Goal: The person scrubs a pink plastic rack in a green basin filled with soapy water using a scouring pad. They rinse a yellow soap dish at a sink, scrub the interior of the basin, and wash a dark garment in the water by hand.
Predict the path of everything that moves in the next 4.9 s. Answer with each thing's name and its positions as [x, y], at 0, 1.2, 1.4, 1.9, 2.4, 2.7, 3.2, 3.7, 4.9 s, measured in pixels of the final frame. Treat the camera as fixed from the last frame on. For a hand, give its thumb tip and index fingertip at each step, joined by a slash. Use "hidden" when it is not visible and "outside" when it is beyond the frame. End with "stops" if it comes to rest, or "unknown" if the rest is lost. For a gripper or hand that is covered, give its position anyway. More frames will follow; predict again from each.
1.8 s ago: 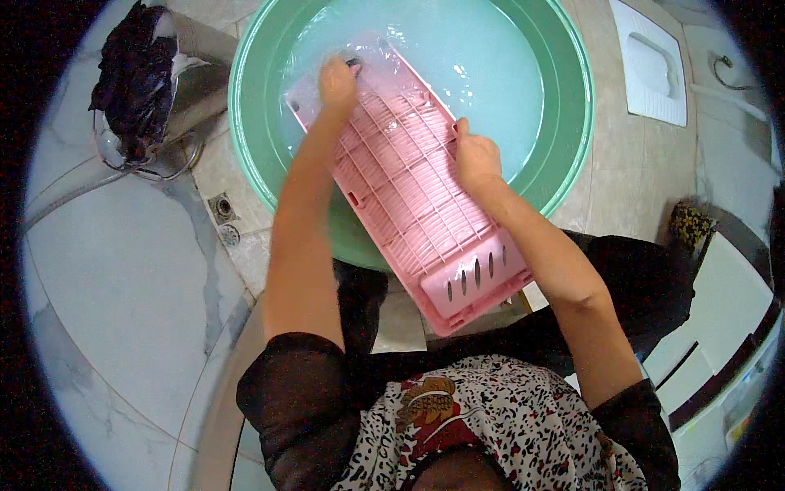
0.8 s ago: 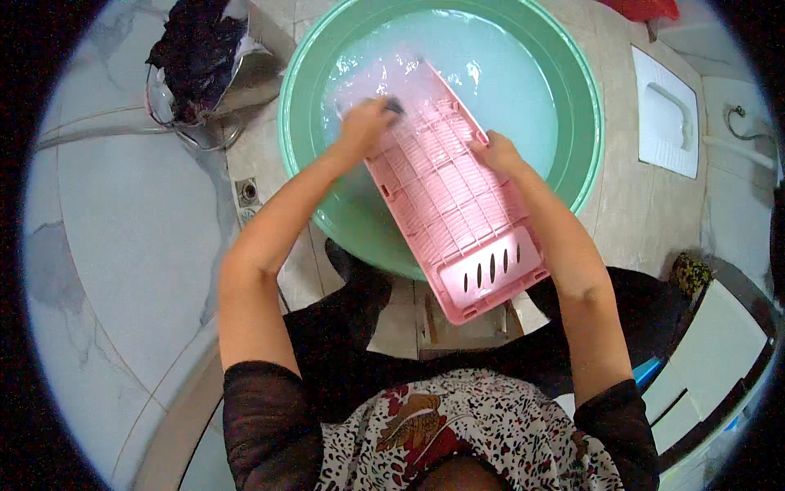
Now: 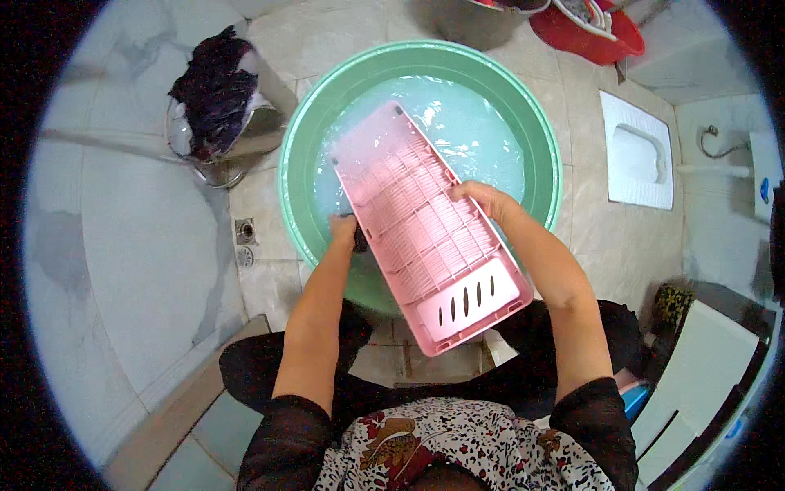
pink plastic washboard rack: [427, 231] [425, 240] [440, 242] [460, 252] [462, 259] [452, 262] [466, 235] [481, 250] [170, 312]
steel wool scouring pad: [359, 238] hidden hidden hidden hidden hidden [333, 216] [266, 315] [214, 352]
left hand: [365, 207]/[359, 206] [375, 179]/[388, 162] [349, 180]/[367, 166] [348, 163]/[366, 164] [338, 162]/[356, 163] [335, 165]/[352, 166] [283, 174]/[307, 173] [263, 272]/[243, 205] [183, 348]/[180, 344]
right hand: [457, 196]/[446, 197] [497, 217]/[524, 185] [503, 231]/[488, 227] [505, 258]/[479, 256] [509, 256]/[484, 252] [506, 274]/[479, 274] [523, 266]/[488, 251] [544, 249]/[505, 251] [450, 274]/[430, 280]

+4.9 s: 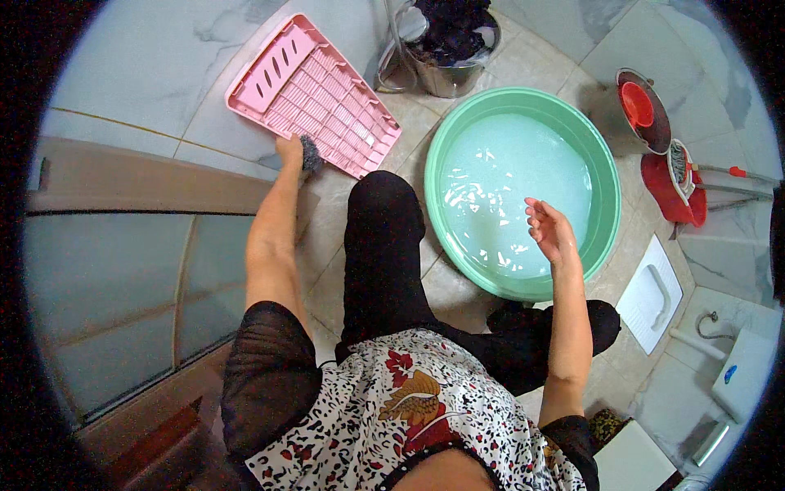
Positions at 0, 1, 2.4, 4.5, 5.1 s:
pink plastic washboard rack: [316, 101] [342, 101] stops
steel wool scouring pad: [309, 153] [442, 121] [551, 122] [431, 231] [608, 217]
large green plastic basin: [522, 193] [522, 193] [520, 203] [514, 205] [518, 210]
left hand: [296, 128]/[292, 126] [449, 77]/[455, 99] [458, 120]/[456, 110] [451, 129]/[446, 111] [453, 126]/[447, 108]
right hand: [544, 201]/[530, 200] [487, 168]/[495, 143] [555, 122]/[559, 123] [422, 241]/[424, 236] [605, 230]/[600, 214]

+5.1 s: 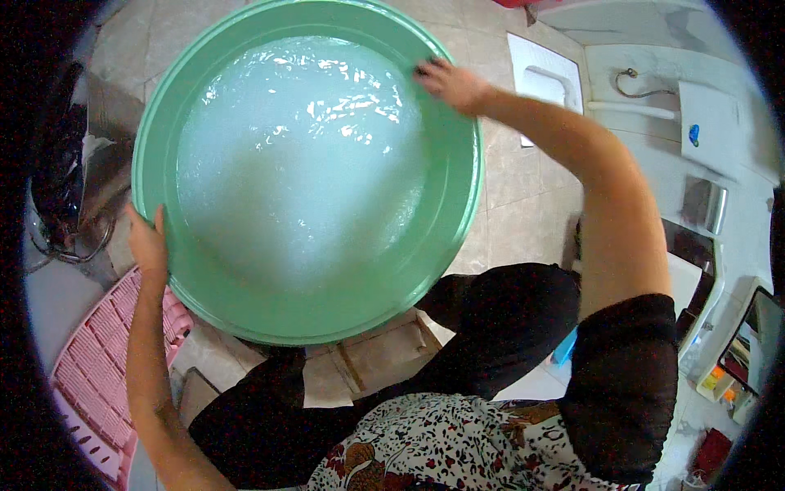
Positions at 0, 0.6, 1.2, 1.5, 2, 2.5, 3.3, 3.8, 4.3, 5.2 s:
steel wool scouring pad: [424, 71] [397, 96] [308, 260] [315, 288] [346, 277] [438, 195] [412, 217] [354, 258] [457, 215] [522, 185]
large green plastic basin: [308, 167] [306, 167] [300, 167] [310, 169] [313, 166] [349, 152] [361, 143] [363, 141] [408, 139] [453, 133]
left hand: [154, 207]/[130, 203] [144, 206]/[135, 212] [159, 200]/[141, 190] [257, 317]/[240, 287] [275, 311]/[277, 302] [396, 281]/[388, 267] [297, 298]/[329, 252] [245, 249]/[259, 234] [371, 268]/[371, 259] [507, 232]/[500, 217]
right hand: [434, 90]/[410, 76] [386, 130]/[379, 101] [312, 283]/[315, 276] [300, 333]/[309, 310] [353, 305]/[346, 295] [443, 221]/[435, 215] [422, 252]/[416, 242] [352, 286]/[348, 275] [458, 239]/[453, 232] [513, 205]/[509, 197]

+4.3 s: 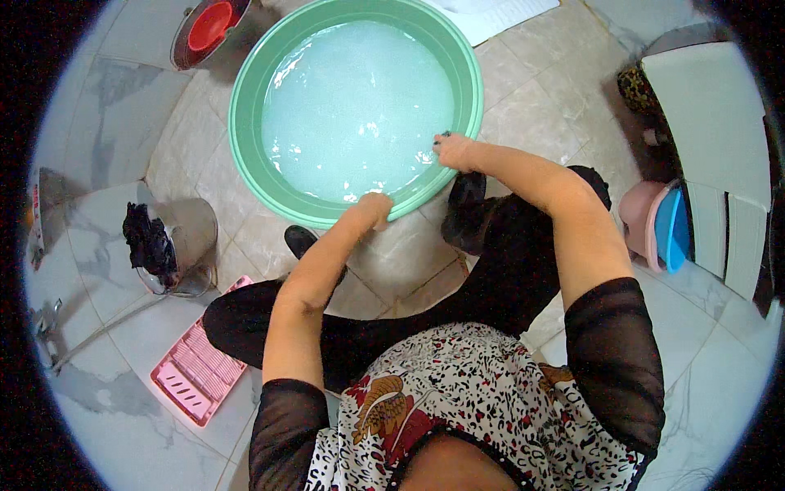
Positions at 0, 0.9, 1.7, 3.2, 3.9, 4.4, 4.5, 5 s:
steel wool scouring pad: [443, 140] [499, 76] hidden [344, 171] [376, 182] [396, 174] [392, 173] [402, 168]
large green plastic basin: [356, 110] [395, 79] [373, 88] [400, 93] [401, 95] [408, 89] stops
left hand: [378, 220]/[379, 213] [506, 129]/[495, 119] [351, 150]/[344, 143] [308, 157]/[298, 157] [313, 161]/[308, 162] [325, 159]/[316, 156] [324, 158]/[315, 155] [325, 148]/[313, 155]
right hand: [457, 160]/[450, 157] [502, 100]/[494, 95] [460, 97]/[457, 78] [332, 194]/[338, 169] [360, 206]/[356, 180] [380, 205]/[375, 175] [382, 201]/[375, 172] [388, 193]/[378, 165]

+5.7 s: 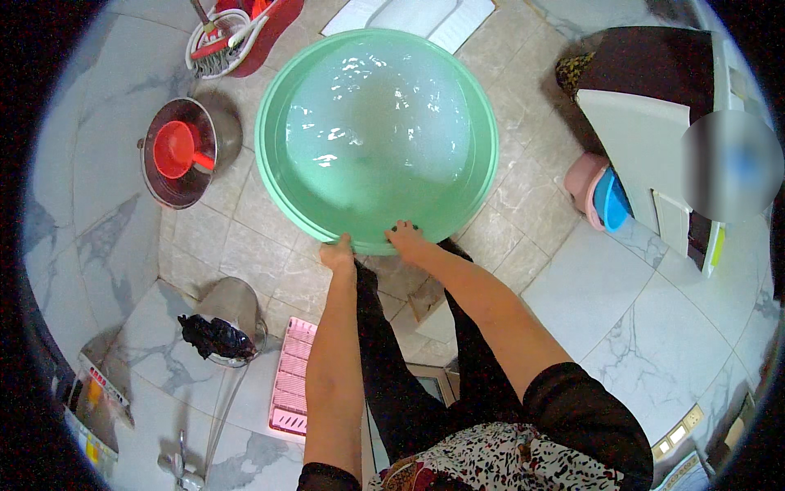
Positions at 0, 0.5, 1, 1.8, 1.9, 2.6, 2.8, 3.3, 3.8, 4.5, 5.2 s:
steel wool scouring pad: [404, 230] [407, 226] [404, 226] [411, 221] [411, 222] [408, 221] [416, 218] [412, 218] [416, 215] stops
left hand: [348, 229]/[339, 231] [347, 228]/[337, 230] [344, 229]/[334, 231] [354, 223]/[347, 229] [352, 224]/[345, 230] [346, 224]/[338, 229] [354, 221]/[345, 225] [350, 221]/[340, 224] [353, 218]/[344, 223] [354, 214]/[343, 220] [356, 210]/[345, 218]
right hand: [405, 254]/[389, 231] [407, 252]/[389, 229] [408, 253]/[391, 228] [413, 247]/[398, 226] [413, 247]/[397, 226] [413, 242]/[397, 226] [418, 242]/[401, 223] [416, 241]/[401, 224] [422, 243]/[403, 221] [419, 240]/[404, 218] [424, 235]/[403, 215]

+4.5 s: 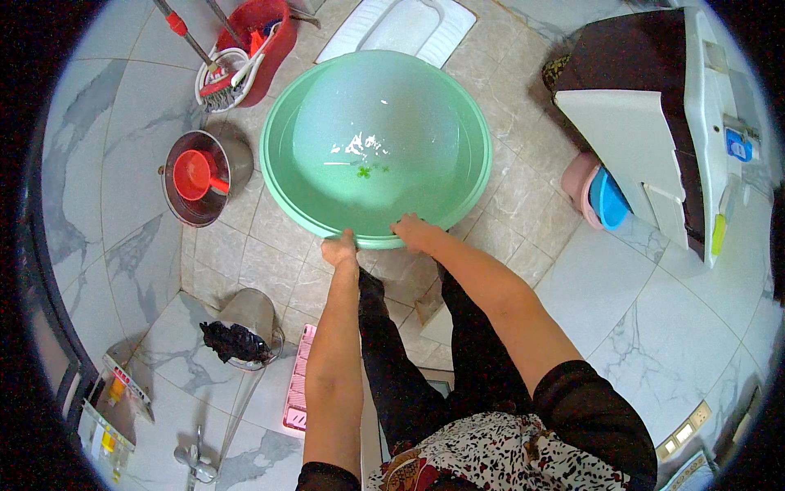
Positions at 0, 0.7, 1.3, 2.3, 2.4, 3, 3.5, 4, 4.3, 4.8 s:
large green plastic basin: [375, 150] [376, 149] [375, 148] [376, 145] [381, 140] [377, 141] [380, 139] [384, 137] stops
left hand: [350, 227]/[342, 233] [351, 224]/[342, 232] [350, 222]/[343, 228] [351, 214]/[344, 221] [351, 213]/[344, 219] [349, 209]/[346, 216] [348, 206]/[347, 214] [356, 205]/[339, 206] [350, 222]/[329, 183] [356, 194]/[357, 191]
right hand: [410, 248]/[396, 229] [413, 243]/[394, 226] [414, 240]/[395, 225] [415, 232]/[395, 218] [416, 230]/[396, 215] [418, 226]/[397, 212] [420, 222]/[400, 208] [427, 213]/[405, 198] [428, 208]/[404, 196] [427, 199]/[405, 190]

